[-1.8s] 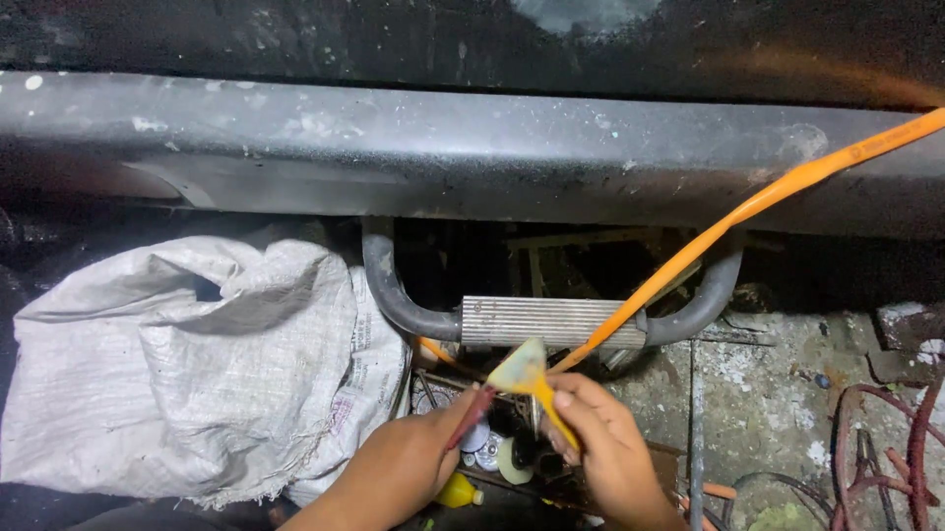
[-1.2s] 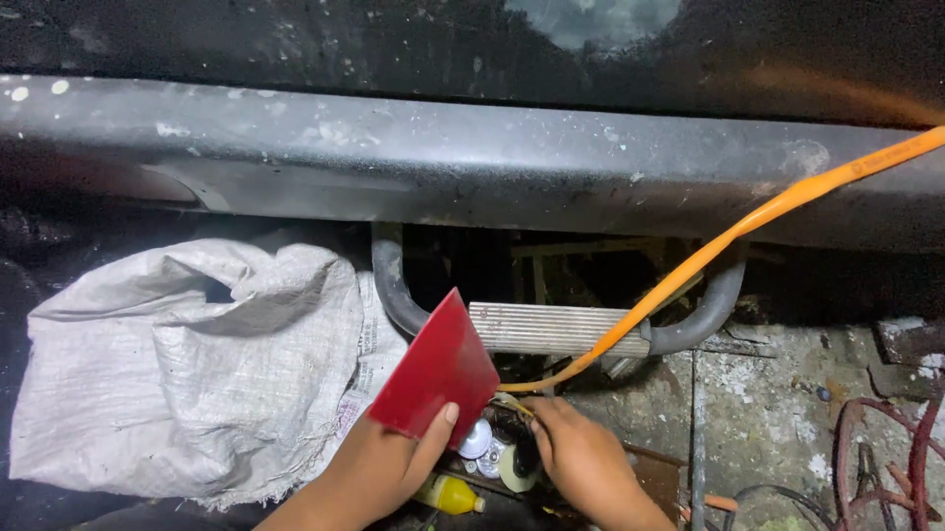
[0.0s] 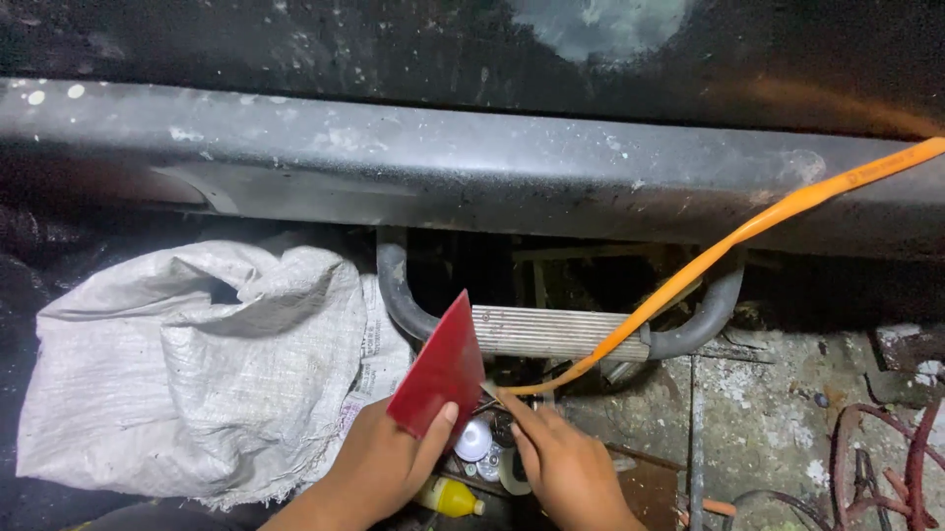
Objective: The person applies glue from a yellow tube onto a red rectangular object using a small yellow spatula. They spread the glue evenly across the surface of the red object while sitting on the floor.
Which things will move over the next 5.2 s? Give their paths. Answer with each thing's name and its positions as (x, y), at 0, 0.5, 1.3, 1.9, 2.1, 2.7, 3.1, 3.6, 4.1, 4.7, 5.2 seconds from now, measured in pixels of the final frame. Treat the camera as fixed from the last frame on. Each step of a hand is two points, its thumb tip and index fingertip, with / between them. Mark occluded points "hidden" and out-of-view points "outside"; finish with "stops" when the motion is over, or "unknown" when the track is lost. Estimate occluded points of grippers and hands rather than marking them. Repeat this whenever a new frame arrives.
red rectangular plastic spreader: (443, 375) (486, 396) (442, 367) (480, 399) (474, 388) (468, 430) (478, 390) (460, 385) (494, 445) (486, 399) (450, 384)
small yellow spatula: (498, 395) (516, 419) (508, 395) (516, 402) (524, 384) (515, 408) (530, 395) (500, 387) (526, 388) (560, 391) (502, 398)
left hand: (452, 414)/(437, 430) (461, 449)/(478, 381) (451, 406)/(439, 423) (461, 446)/(478, 384) (465, 434)/(473, 382) (459, 447)/(477, 372) (450, 440)/(467, 375) (466, 429)/(456, 434) (471, 452)/(497, 396) (458, 457)/(480, 379) (464, 418)/(471, 421)
right hand: (516, 433)/(502, 390) (527, 432)/(511, 414) (525, 428)/(508, 388) (527, 424)/(519, 395) (543, 422)/(533, 375) (520, 421)/(511, 396) (553, 418)/(531, 396) (516, 434)/(505, 386) (528, 425)/(504, 397) (578, 417)/(573, 380) (516, 429)/(509, 390)

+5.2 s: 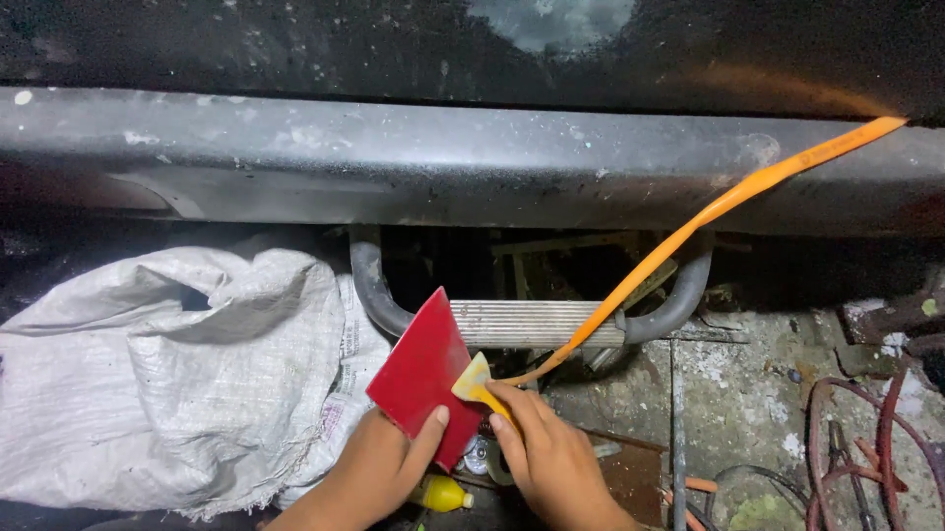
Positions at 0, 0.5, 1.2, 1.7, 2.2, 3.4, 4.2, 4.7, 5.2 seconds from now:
red rectangular plastic spreader: (430, 381) (475, 417) (443, 395) (451, 391) (419, 388) (403, 371) (449, 390) (438, 385) (426, 382)
small yellow spatula: (483, 391) (500, 380) (494, 387) (488, 404) (479, 368) (471, 384) (486, 401) (480, 373) (472, 387)
left hand: (445, 413)/(452, 416) (436, 442)/(470, 380) (448, 424)/(459, 391) (429, 446)/(442, 374) (436, 418)/(439, 377) (421, 411)/(419, 385) (429, 445)/(447, 380) (444, 429)/(435, 434) (437, 423)/(438, 414)
right hand: (497, 421)/(490, 383) (505, 408)/(489, 391) (507, 417)/(490, 384) (499, 419)/(485, 392) (493, 410)/(484, 364) (487, 417)/(476, 381) (501, 414)/(484, 395) (500, 415)/(489, 369) (498, 423)/(482, 385)

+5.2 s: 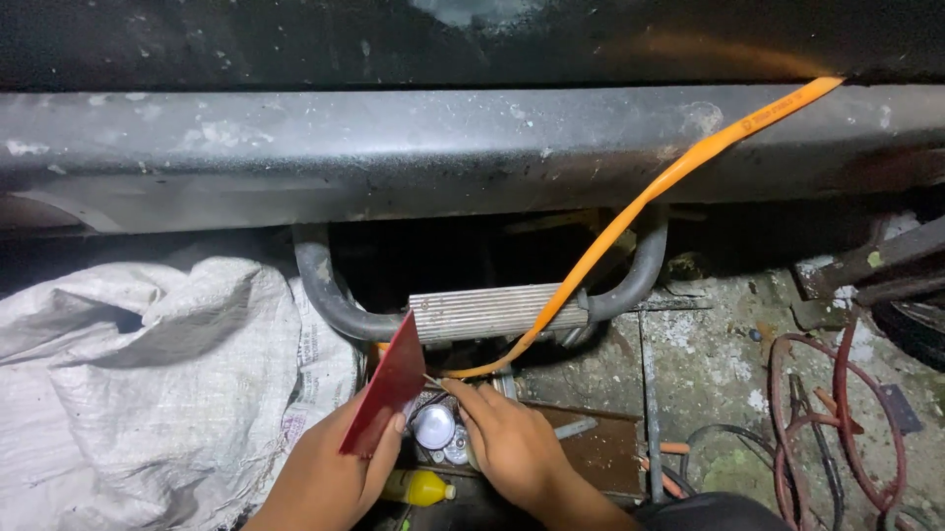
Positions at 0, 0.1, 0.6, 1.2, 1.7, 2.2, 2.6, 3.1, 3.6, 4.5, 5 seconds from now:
red rectangular plastic spreader: (388, 385) (387, 409) (427, 399) (408, 389) (439, 408) (414, 377) (410, 413) (434, 396) (352, 426) (383, 303) (404, 217)
small yellow spatula: (439, 383) (446, 398) (461, 404) (451, 377) (495, 413) (458, 376) (456, 392) (487, 375) (440, 400) (626, 200) (570, 62)
left hand: (403, 426)/(405, 416) (404, 430)/(414, 355) (404, 449)/(414, 375) (416, 435)/(410, 436) (408, 464)/(423, 377) (413, 423)/(422, 380) (399, 443)/(408, 366) (417, 448)/(433, 386) (380, 436)/(372, 379) unknown
right hand: (467, 418)/(448, 381) (467, 419)/(447, 389) (458, 411)/(444, 391) (474, 420)/(455, 375) (470, 406)/(451, 404) (480, 410)/(473, 365) (472, 397)/(456, 390) (502, 408)/(489, 369) (458, 408)/(444, 398) (622, 248)/(620, 203) (601, 175)/(571, 59)

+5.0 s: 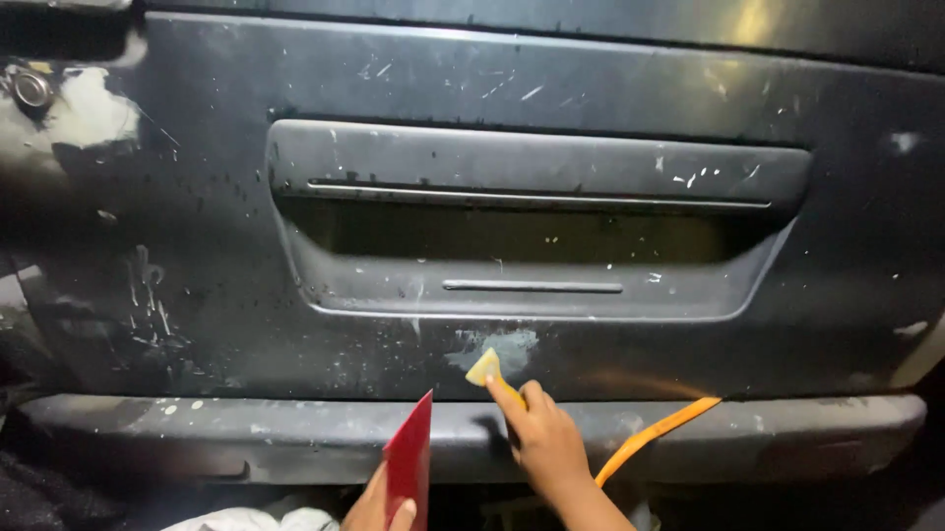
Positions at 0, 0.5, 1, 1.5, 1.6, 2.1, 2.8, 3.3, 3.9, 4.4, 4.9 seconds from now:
red rectangular plastic spreader: (411, 463) (389, 379) (422, 386) (380, 460) (382, 503) (385, 385) (387, 424) (260, 382) (401, 326) (433, 384) (105, 509)
small yellow spatula: (495, 378) (491, 364) (546, 401) (479, 369) (444, 372) (554, 380) (514, 376) (532, 352) (581, 444) (582, 384) (360, 372)
left hand: (412, 491)/(408, 438) (395, 388)/(415, 332) (431, 396)/(459, 350) (393, 494)/(428, 451) (395, 516)/(427, 476) (412, 405)/(440, 358) (407, 441)/(438, 404) (290, 414)/(300, 411) (429, 340)/(374, 315) (436, 432)/(441, 412) (155, 491)/(181, 481)
right hand: (522, 433)/(492, 379) (494, 401)/(489, 363) (542, 428)/(543, 397) (491, 420)/(474, 379) (474, 408)/(443, 367) (559, 422)/(542, 380) (522, 423)/(507, 381) (571, 398)/(524, 353) (577, 474)/(579, 436) (562, 402)/(582, 377) (353, 393)/(369, 367)

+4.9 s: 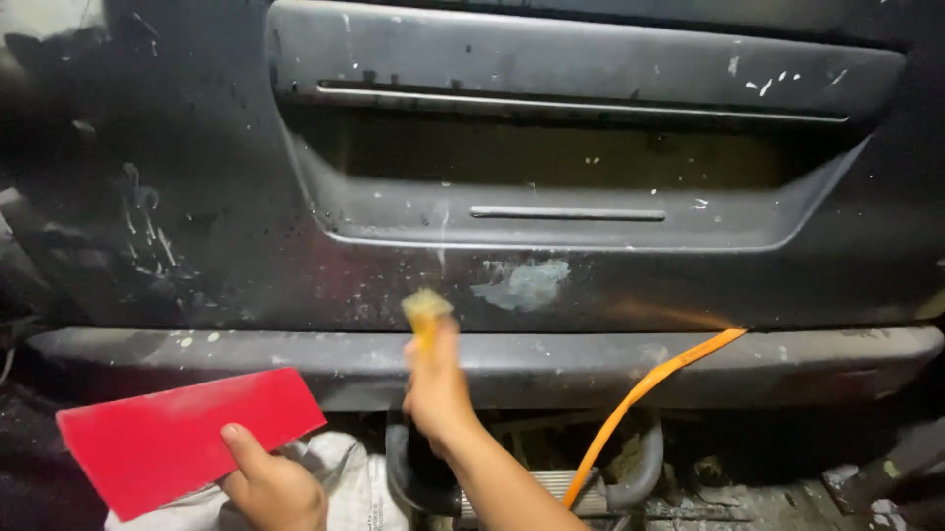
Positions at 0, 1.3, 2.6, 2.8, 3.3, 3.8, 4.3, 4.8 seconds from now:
red rectangular plastic spreader: (189, 438) (449, 396) (485, 328) (514, 298) (527, 413) (471, 450) (418, 485) outside
small yellow spatula: (428, 322) (594, 396) (541, 426) (561, 463) (603, 486) (555, 510) outside (520, 512)
left hand: (235, 425)/(256, 416) (467, 420)/(498, 381) (501, 351)/(531, 310) (527, 323)/(555, 285) (531, 434)/(564, 394) unknown
right hand: (423, 343)/(435, 316) (603, 418)/(604, 405) (541, 460)/(543, 438) (563, 490)/(554, 454) (598, 499)/(594, 476) unknown

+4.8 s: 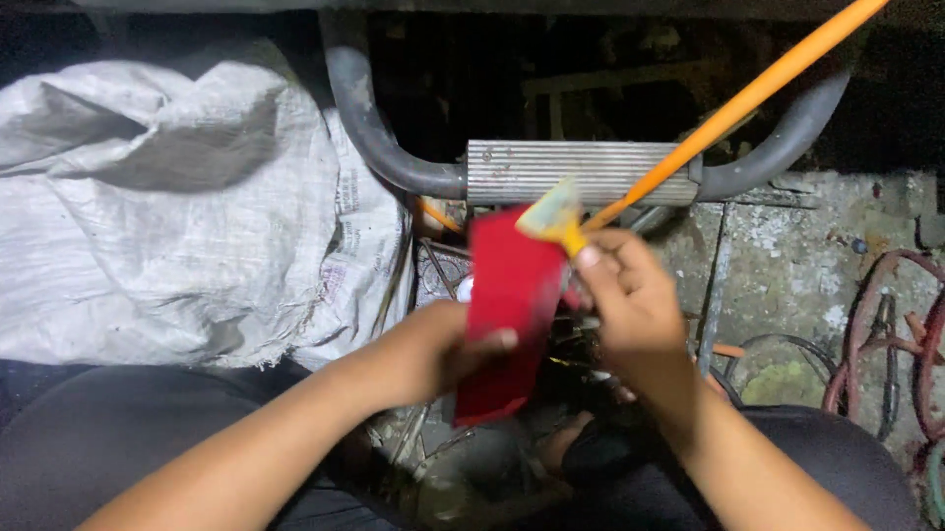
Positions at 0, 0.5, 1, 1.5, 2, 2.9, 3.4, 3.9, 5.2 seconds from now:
red rectangular plastic spreader: (509, 313) (426, 213) (522, 286) (493, 256) (528, 282) (436, 229) (545, 309) (495, 322) (490, 261)
small yellow spatula: (565, 229) (517, 269) (545, 292) (547, 258) (546, 306) (509, 335) (573, 324) (598, 269) (553, 247)
left hand: (509, 328)/(511, 336) (445, 259)/(462, 246) (463, 333)/(514, 264) (490, 301)/(489, 313) (467, 330)/(518, 271) (454, 279)/(440, 282) (486, 348)/(540, 284) (495, 343)/(503, 303) (477, 307)/(488, 277)
right hand: (586, 257)/(577, 246) (546, 307)/(527, 265) (558, 302)/(540, 290) (572, 299)/(567, 258) (547, 312)/(536, 299) (527, 360)/(509, 327) (562, 319)/(582, 339) (608, 296)/(604, 258) (565, 301)/(557, 250)

